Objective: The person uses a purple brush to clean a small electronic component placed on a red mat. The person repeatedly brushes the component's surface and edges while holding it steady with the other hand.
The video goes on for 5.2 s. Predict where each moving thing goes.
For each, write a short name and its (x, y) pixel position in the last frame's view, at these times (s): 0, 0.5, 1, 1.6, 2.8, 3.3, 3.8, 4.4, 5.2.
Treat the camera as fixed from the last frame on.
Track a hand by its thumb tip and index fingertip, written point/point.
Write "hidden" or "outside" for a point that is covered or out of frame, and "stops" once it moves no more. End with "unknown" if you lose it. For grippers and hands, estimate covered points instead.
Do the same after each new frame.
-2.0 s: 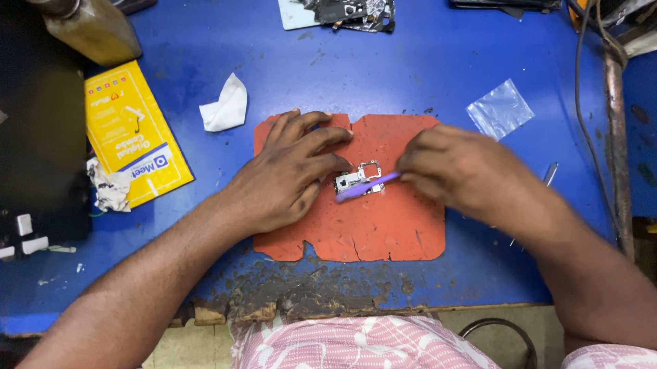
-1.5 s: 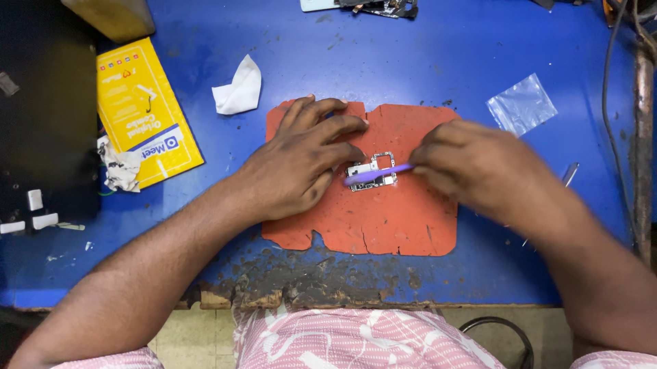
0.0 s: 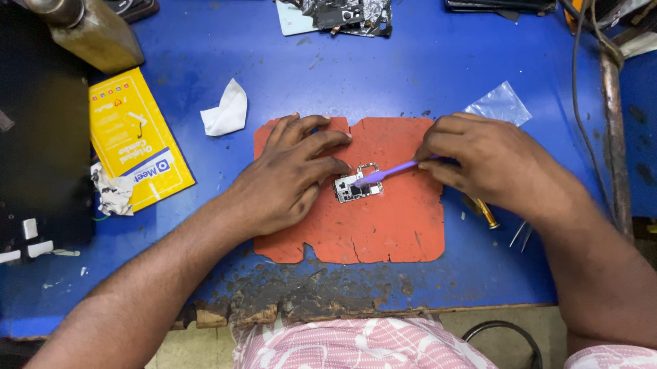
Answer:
purple toothbrush: (400, 168) (382, 183) (397, 170) (396, 170) (394, 179) (375, 188) (398, 177) (393, 182) (376, 193)
right hand: (418, 179)/(413, 165) (422, 187)/(425, 177) (425, 183)/(425, 170) (418, 183)/(416, 171) (421, 188)/(415, 175) (414, 190)/(416, 179) (417, 189)/(414, 175) (415, 191)/(415, 178) (416, 197)/(414, 182)

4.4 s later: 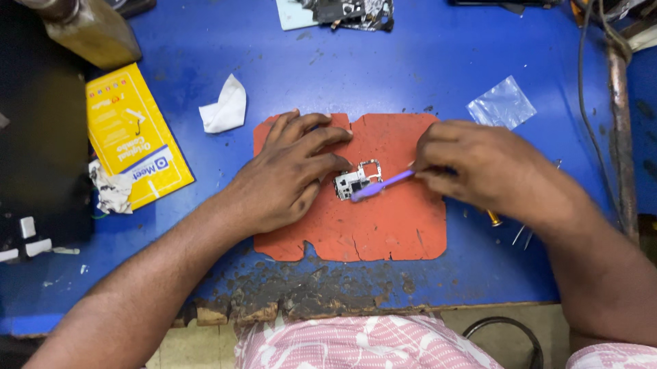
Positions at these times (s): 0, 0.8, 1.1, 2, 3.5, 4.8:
purple toothbrush: (396, 178) (379, 190) (372, 194) (383, 185) (398, 169) (393, 173)

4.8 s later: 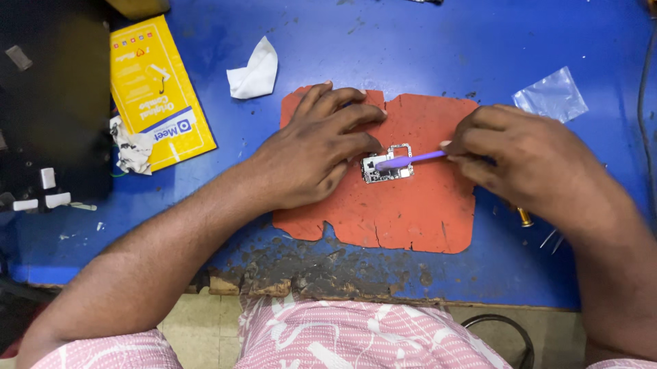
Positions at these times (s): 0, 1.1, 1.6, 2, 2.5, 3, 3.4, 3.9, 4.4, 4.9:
purple toothbrush: (426, 156) (445, 133) (443, 142) (440, 153) (446, 156) (440, 157) (413, 172) (428, 166) (427, 168) (407, 176)
small phone circuit board: (387, 165) (390, 169) (393, 179) (391, 179) (395, 182) (391, 187) stops
left hand: (345, 163)/(374, 149) (353, 168)/(388, 157) (362, 184)/(381, 155) (361, 189)/(383, 161) (400, 209)/(381, 148) (362, 213)/(404, 156) (369, 214)/(391, 151) (362, 216)/(395, 152) (355, 170)/(381, 140) (354, 167)/(382, 140)
right hand: (451, 170)/(446, 158) (475, 133)/(470, 117) (468, 140)/(472, 120) (465, 151)/(466, 130) (467, 155)/(474, 129) (466, 152)/(471, 128) (453, 170)/(450, 153) (465, 168)/(451, 157) (461, 158)/(456, 156) (461, 170)/(451, 164)

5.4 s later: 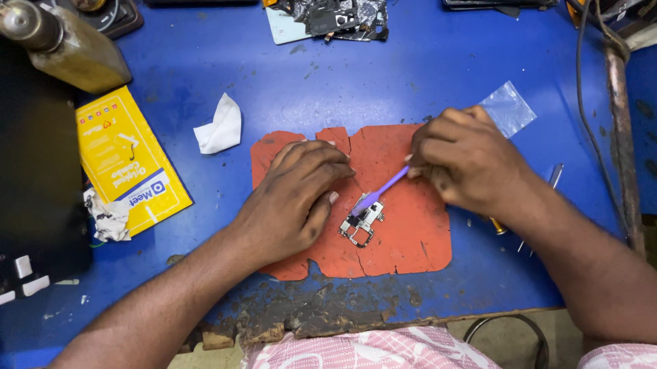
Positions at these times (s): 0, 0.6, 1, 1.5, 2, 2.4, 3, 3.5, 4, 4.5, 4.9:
purple toothbrush: (392, 181) (395, 179) (382, 198) (396, 180) (381, 204) (391, 188) (384, 199) (383, 197) (389, 181) (380, 196) (389, 186)
left hand: (323, 200)/(347, 172) (322, 200)/(346, 173) (323, 200)/(347, 174) (321, 201)/(346, 173) (324, 201)/(346, 175) (322, 201)/(346, 175) (321, 202)/(345, 174) (327, 200)/(345, 176) (327, 209)/(347, 171) (315, 203)/(350, 159) (316, 202)/(350, 159)

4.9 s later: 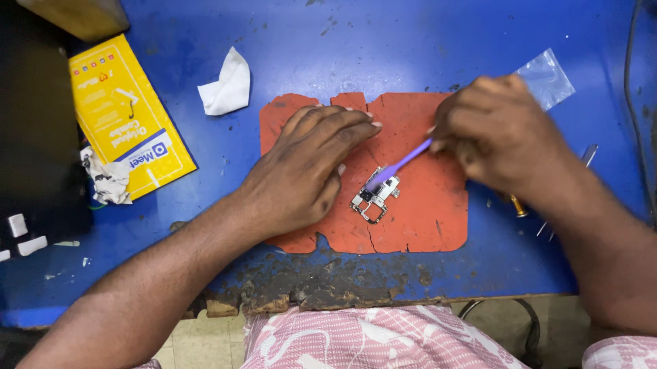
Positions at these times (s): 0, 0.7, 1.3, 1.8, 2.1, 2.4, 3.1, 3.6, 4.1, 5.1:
purple toothbrush: (409, 158) (408, 156) (410, 152) (396, 172) (396, 173) (397, 175) (403, 171) (395, 169) (408, 154) (412, 149)

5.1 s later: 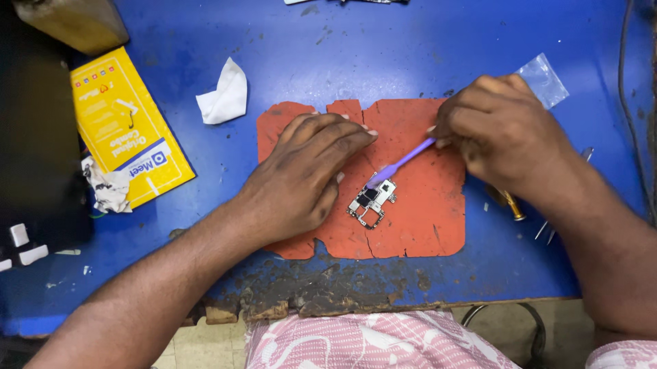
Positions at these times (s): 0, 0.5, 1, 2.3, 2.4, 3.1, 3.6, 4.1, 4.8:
purple toothbrush: (410, 156) (390, 182) (403, 163) (409, 156) (393, 176) (388, 187) (408, 159) (398, 181) (408, 163)
right hand: (445, 148)/(432, 146) (444, 163)/(428, 159) (445, 154)/(434, 153) (448, 153)/(436, 151) (446, 158)/(433, 157) (449, 162)/(428, 157) (445, 155)/(435, 152) (445, 161)/(430, 160) (450, 151)/(439, 148)

